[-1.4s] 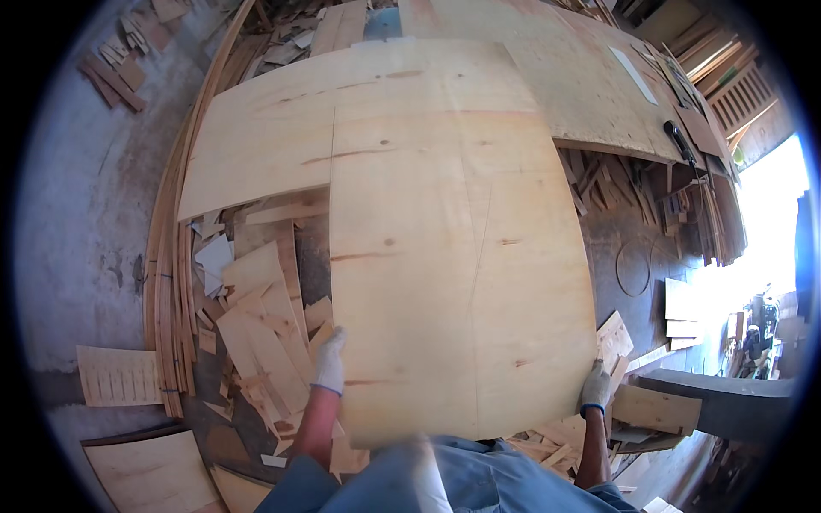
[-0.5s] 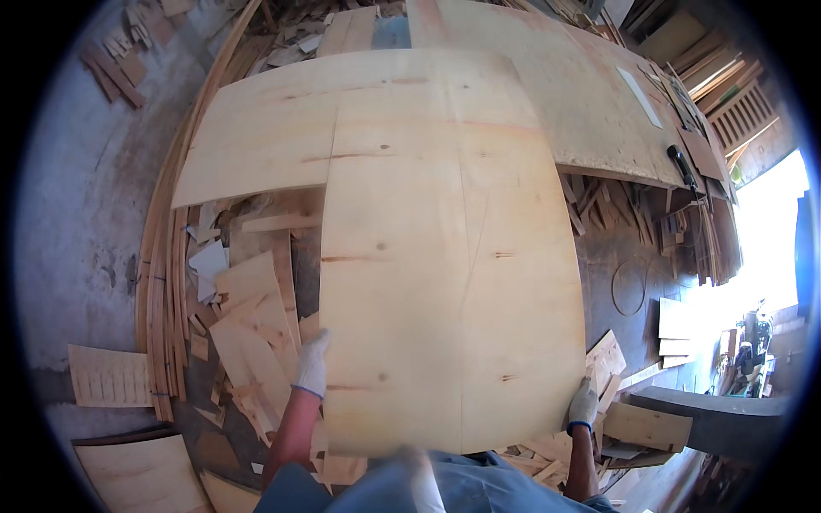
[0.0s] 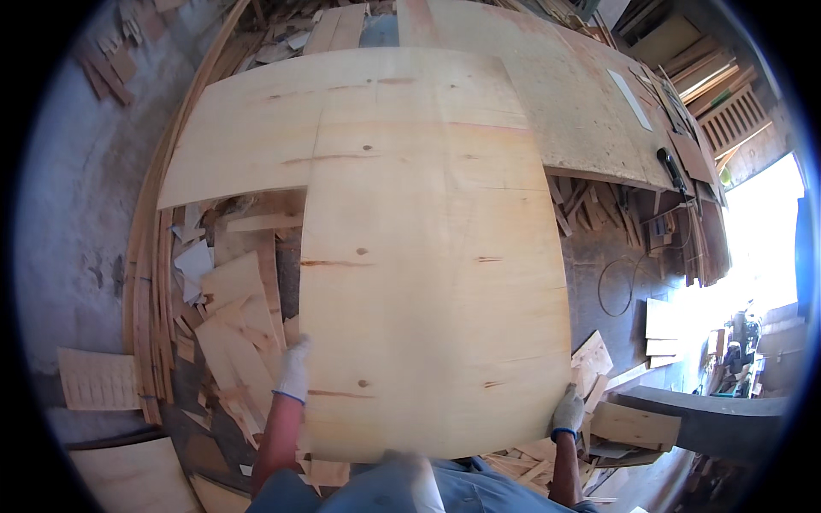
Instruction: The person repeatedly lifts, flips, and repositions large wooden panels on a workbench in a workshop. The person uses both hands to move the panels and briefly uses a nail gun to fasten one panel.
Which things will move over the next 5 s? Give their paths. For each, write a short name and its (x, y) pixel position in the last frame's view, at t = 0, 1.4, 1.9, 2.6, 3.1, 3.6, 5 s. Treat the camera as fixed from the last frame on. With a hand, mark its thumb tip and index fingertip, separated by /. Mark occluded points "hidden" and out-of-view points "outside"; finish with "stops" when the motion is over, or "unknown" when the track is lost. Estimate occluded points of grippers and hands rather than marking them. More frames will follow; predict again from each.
large L-shaped plywood panel: (407, 214) (410, 215) (416, 213) (416, 215) (415, 207) (413, 201) (414, 183)
left hand: (304, 336)/(316, 337) (310, 337)/(317, 337) (317, 338)/(326, 338) (317, 336)/(331, 339) (308, 334)/(320, 334) (300, 326)/(318, 331) (315, 312)/(323, 310)
right hand: (571, 386)/(564, 394) (572, 381)/(570, 384) (583, 373)/(579, 381) (582, 384)/(582, 382) (592, 373)/(588, 382) (597, 372)/(591, 382) (593, 348)/(588, 356)

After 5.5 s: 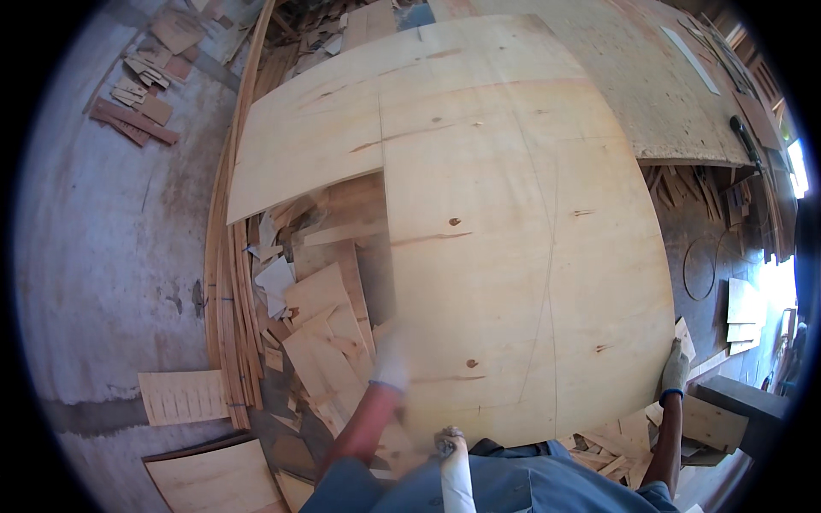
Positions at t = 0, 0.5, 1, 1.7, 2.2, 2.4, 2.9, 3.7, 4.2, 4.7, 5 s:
large L-shaped plywood panel: (491, 182) (489, 173) (487, 160) (485, 151) (484, 153) (484, 153) (483, 148) (481, 132) (478, 124) stops
left hand: (409, 326)/(416, 326) (403, 314)/(418, 318) (402, 299)/(415, 308) (405, 282)/(420, 288) (407, 284)/(418, 287) (406, 286)/(417, 290) (412, 277)/(423, 282) (411, 260)/(423, 269) (408, 243)/(420, 250) (408, 235)/(420, 239) (408, 235)/(420, 239)
right hand: (679, 341)/(671, 349) (678, 331)/(671, 336) (672, 318)/(674, 316) (666, 301)/(666, 317) (668, 303)/(666, 312) (672, 298)/(665, 315) (673, 291)/(667, 308) (673, 271)/(663, 291) (671, 260)/(661, 279) (669, 256)/(660, 275) (668, 254)/(659, 273)

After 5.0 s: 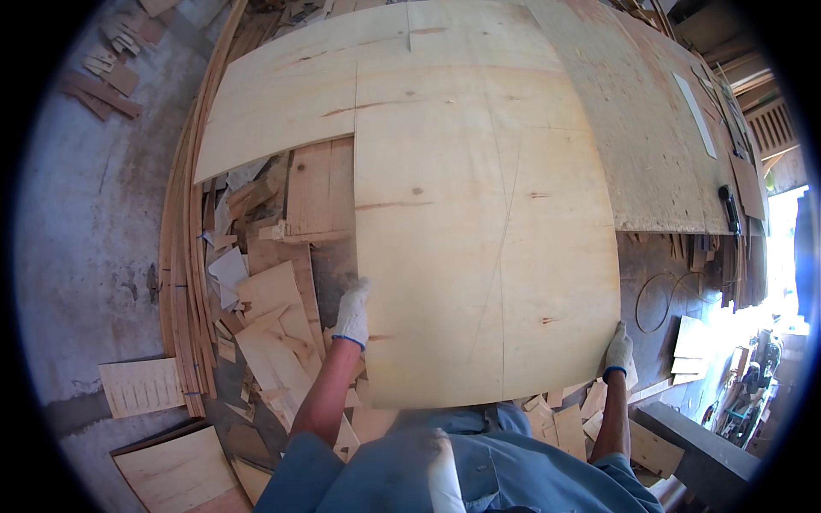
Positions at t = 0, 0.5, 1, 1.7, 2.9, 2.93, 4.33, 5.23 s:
large L-shaped plywood panel: (454, 156) (452, 156) (452, 155) (449, 153) (469, 253) (471, 253) (462, 294) (412, 341)
left hand: (365, 279)/(377, 280) (364, 280)/(377, 281) (365, 278)/(376, 280) (354, 278)/(366, 288) (456, 393)/(455, 392) (462, 394)/(460, 393) (455, 430)/(450, 436) (338, 443)/(341, 442)
right hand: (623, 322)/(610, 333) (622, 323)/(611, 333) (619, 317)/(609, 330) (609, 314)/(597, 319) (642, 320)/(639, 322) (644, 316)/(642, 317) (633, 364)/(638, 356) (550, 464)/(540, 468)

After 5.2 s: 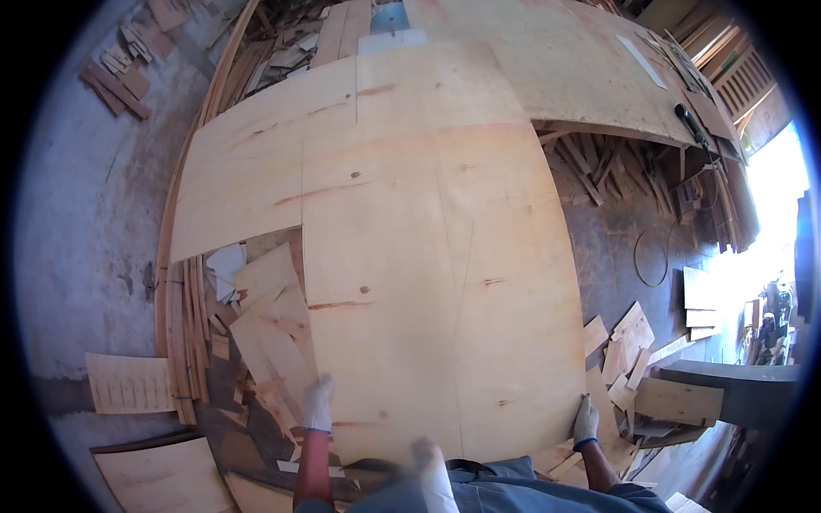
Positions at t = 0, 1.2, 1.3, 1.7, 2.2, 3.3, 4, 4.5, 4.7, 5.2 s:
large L-shaped plywood panel: (408, 245) (399, 199) (410, 190) (412, 181) (412, 171) (409, 156) (399, 166) (402, 157) (404, 154) (404, 147)
left hand: (330, 377)/(334, 382) (302, 330)/(311, 329) (313, 328)/(323, 329) (320, 319)/(329, 324) (321, 305)/(331, 311) (320, 286)/(326, 288) (308, 294)/(318, 299) (313, 285)/(320, 287) (317, 284)/(324, 288) (319, 271)/(327, 279)
right hand: (587, 397)/(576, 409) (604, 382)/(591, 397) (616, 366)/(606, 384) (619, 345)/(608, 363) (615, 335)/(605, 347) (607, 325)/(603, 329) (602, 334)/(592, 355) (604, 320)/(594, 339) (605, 313)/(596, 329) (601, 297)/(592, 317)

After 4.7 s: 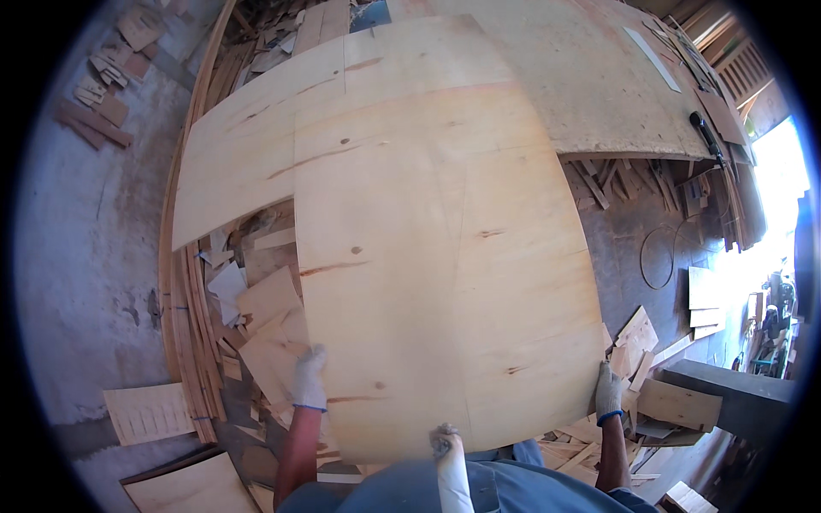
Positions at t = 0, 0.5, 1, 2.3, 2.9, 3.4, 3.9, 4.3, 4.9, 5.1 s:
large L-shaped plywood panel: (398, 203) (398, 194) (393, 186) (389, 183) (388, 160) (387, 152) (383, 145) (383, 148) (381, 135) (383, 133)
left hand: (321, 349)/(327, 350) (320, 338)/(329, 340) (315, 327)/(323, 327) (310, 324)/(319, 326) (310, 293)/(320, 296) (311, 283)/(320, 286) (305, 275)/(313, 280) (304, 278)/(311, 278) (301, 257)/(314, 264) (302, 255)/(315, 261)
right hand: (606, 363)/(597, 373) (604, 350)/(593, 364) (603, 348)/(590, 366) (600, 349)/(590, 367) (597, 319)/(586, 342) (597, 305)/(586, 326) (593, 302)/(583, 320) (593, 307)/(584, 326) (585, 295)/(582, 312) (589, 292)/(585, 310)

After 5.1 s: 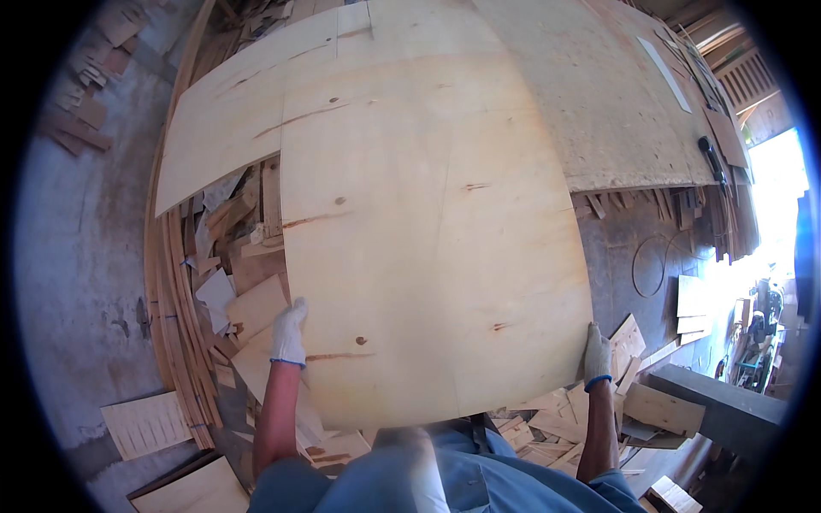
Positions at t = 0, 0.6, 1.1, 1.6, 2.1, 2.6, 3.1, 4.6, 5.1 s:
large L-shaped plywood panel: (384, 159) (382, 177) (382, 154) (380, 147) (382, 144) (389, 168) (423, 262) (454, 247) (444, 261)
left hand: (300, 299)/(313, 301) (296, 318)/(307, 316) (297, 292)/(311, 296) (295, 281)/(308, 282) (295, 271)/(309, 275) (309, 305)/(318, 307) (394, 404)/(404, 398) (518, 413)/(515, 409) (375, 422)/(369, 409)
right hand: (589, 327)/(583, 341) (590, 344)/(582, 355) (589, 324)/(583, 336) (589, 309)/(574, 328) (582, 303)/(568, 320) (579, 326)/(569, 334) (612, 348)/(606, 350) (512, 412)/(508, 402) (534, 414)/(527, 402)

